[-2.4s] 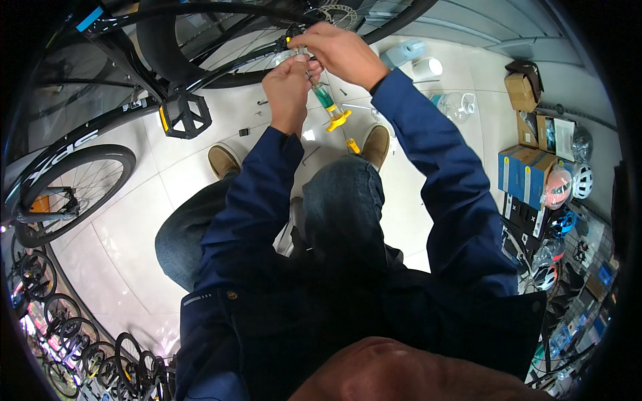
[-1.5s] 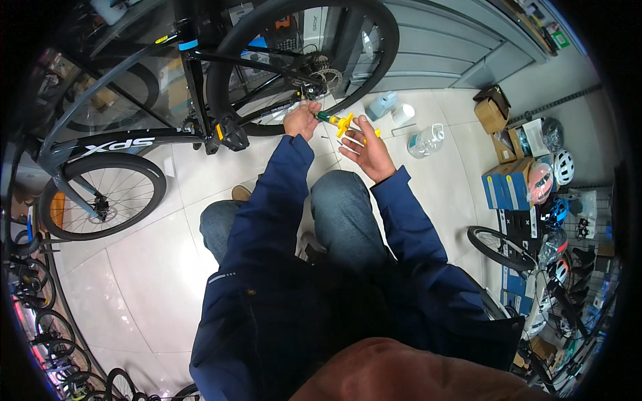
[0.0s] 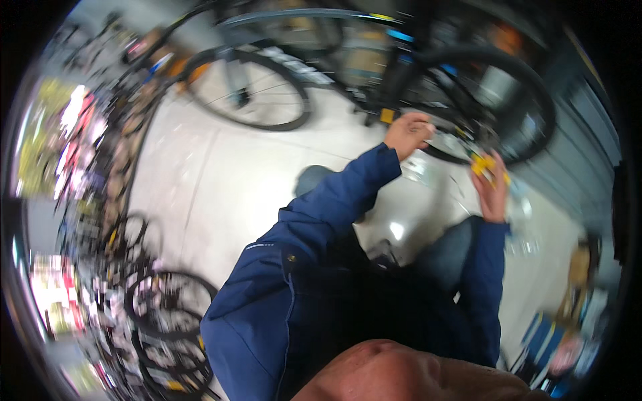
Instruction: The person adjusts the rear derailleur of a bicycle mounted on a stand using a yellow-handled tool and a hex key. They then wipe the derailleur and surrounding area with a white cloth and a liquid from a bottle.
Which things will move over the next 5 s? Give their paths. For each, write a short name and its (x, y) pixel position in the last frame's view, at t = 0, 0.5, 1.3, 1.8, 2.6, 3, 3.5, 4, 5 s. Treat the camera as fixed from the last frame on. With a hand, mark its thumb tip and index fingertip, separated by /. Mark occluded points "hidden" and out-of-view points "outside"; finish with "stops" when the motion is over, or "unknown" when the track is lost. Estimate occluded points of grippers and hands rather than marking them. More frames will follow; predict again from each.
left hand: (427, 129)/(426, 119) (123, 76)/(112, 88) (127, 88)/(117, 92) (309, 232)/(315, 238) (315, 222)/(321, 230) (311, 218)/(316, 226) (308, 214)/(313, 224) (306, 212)/(311, 221) (305, 209)/(310, 220)
right hand: (497, 163)/(491, 151) (494, 156)/(491, 151) (481, 164)/(488, 164) stops

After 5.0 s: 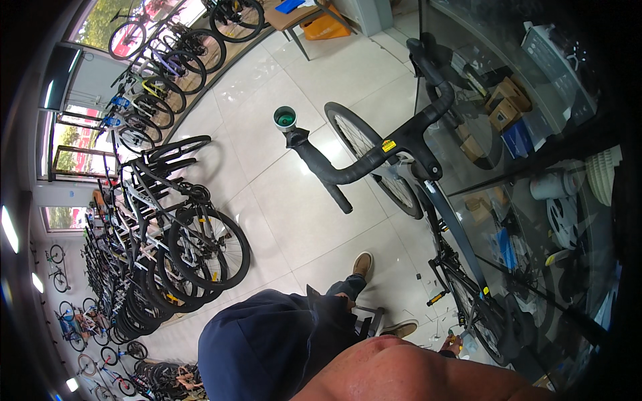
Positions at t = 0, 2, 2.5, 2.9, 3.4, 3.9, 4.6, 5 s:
left hand: (357, 286)/(355, 292) (344, 303)/(335, 310) (379, 285)/(370, 289) (475, 230)/(473, 229) (481, 223)/(477, 219) stops
right hand: (459, 335)/(461, 336) (451, 340)/(454, 341) (452, 336)/(455, 338) (449, 335)/(454, 337) stops

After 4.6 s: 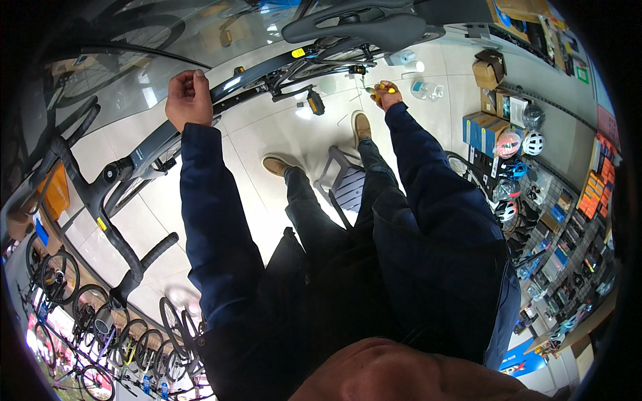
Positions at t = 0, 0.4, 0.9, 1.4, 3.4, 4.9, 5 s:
right hand: (375, 89)/(380, 81) (375, 89)/(381, 81) (375, 87)/(380, 82) (375, 86)/(381, 81) (392, 81)/(388, 85) (378, 87)/(384, 82) (376, 88)/(382, 82)

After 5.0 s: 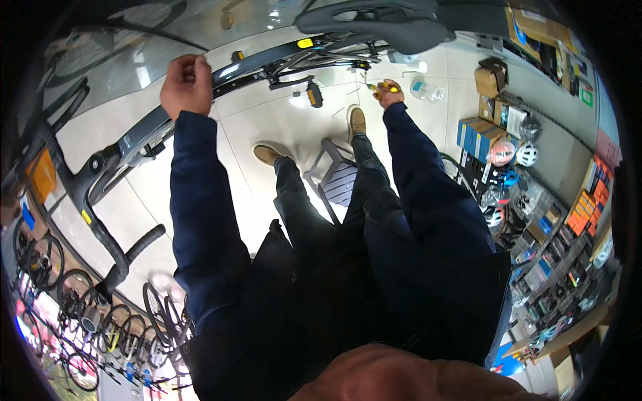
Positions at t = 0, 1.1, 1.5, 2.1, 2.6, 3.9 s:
clear syringe with yellow handle: (382, 88) (381, 88) (382, 88) (392, 82) (390, 78) (381, 92)
left hand: (204, 58)/(198, 59) (202, 59)/(197, 62) (204, 57)/(198, 60) (220, 57)/(214, 54) (223, 49)/(215, 51) (277, 122)/(277, 119)
right hand: (377, 84)/(384, 79) (376, 84)/(384, 80) (377, 82)/(386, 79) (388, 76)/(390, 75) (386, 69)/(389, 70) (382, 90)/(385, 86)

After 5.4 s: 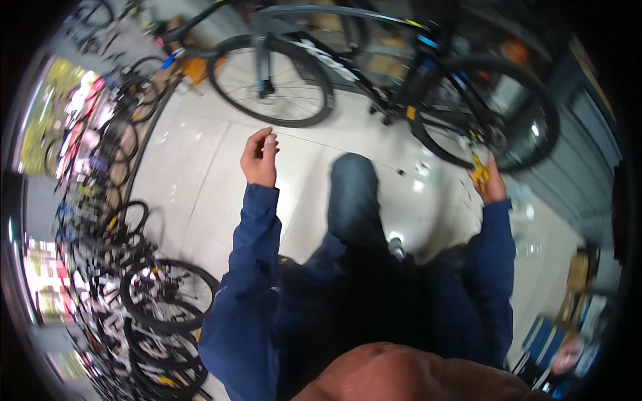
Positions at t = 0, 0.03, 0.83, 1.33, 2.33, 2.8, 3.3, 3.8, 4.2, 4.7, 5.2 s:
clear syringe with yellow handle: (480, 171) (479, 173) (489, 184) (489, 187) (476, 185) (471, 179) (463, 176) (455, 168) (447, 170) (456, 176) (457, 179)
left hand: (273, 136)/(271, 129) (260, 133)/(259, 127) (151, 26)/(152, 25) (148, 26)/(151, 24) (122, 48)/(119, 43) (308, 58)/(316, 55) (464, 150)/(458, 161) (459, 149)/(461, 157) (454, 149)/(453, 155) (464, 140)/(462, 145) (466, 138)/(464, 141)
right hand: (491, 156)/(479, 160) (489, 156)/(478, 161) (496, 166)/(493, 172) (493, 168)/(489, 173) (479, 175)/(476, 174) (472, 172)/(466, 175) (469, 170)/(463, 169) (491, 306)/(488, 306) (452, 315)/(454, 319) (469, 243)/(470, 239) (420, 223)/(421, 222)

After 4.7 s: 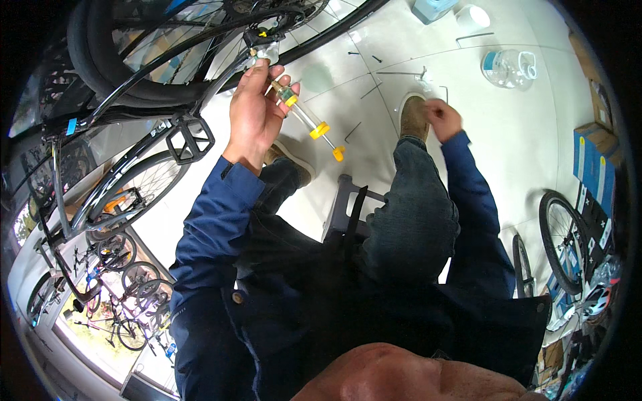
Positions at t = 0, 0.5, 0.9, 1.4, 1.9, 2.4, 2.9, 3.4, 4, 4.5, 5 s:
clear syringe with yellow handle: (304, 115) (307, 121) (310, 118) (317, 112) (322, 105) (320, 105) (319, 105) (315, 105) (321, 104) (322, 103) (331, 98)
small dark hex key: (352, 131) (349, 135) (354, 124) (292, 53) (286, 62) (284, 63) (283, 65) (285, 64) (288, 51) (272, 39) (294, 17)
left hand: (258, 64)/(269, 63) (257, 57)/(264, 57) (263, 64)/(268, 62) (282, 62)/(285, 49) (279, 48)/(288, 42) (281, 47)/(290, 42) (283, 48)/(290, 43) (287, 49)/(292, 44) (282, 47)/(288, 44) (279, 50)/(284, 43) (281, 42)/(283, 47)
right hand: (428, 113)/(426, 106) (356, 130)/(356, 128) (362, 120)/(366, 119) (309, 51)/(315, 42) (321, 47)/(324, 39) (319, 57)/(318, 44) (321, 58)/(319, 45) (324, 57)/(320, 41) (324, 40)/(320, 33) (300, 24)/(293, 24) (327, 3)/(317, 5)

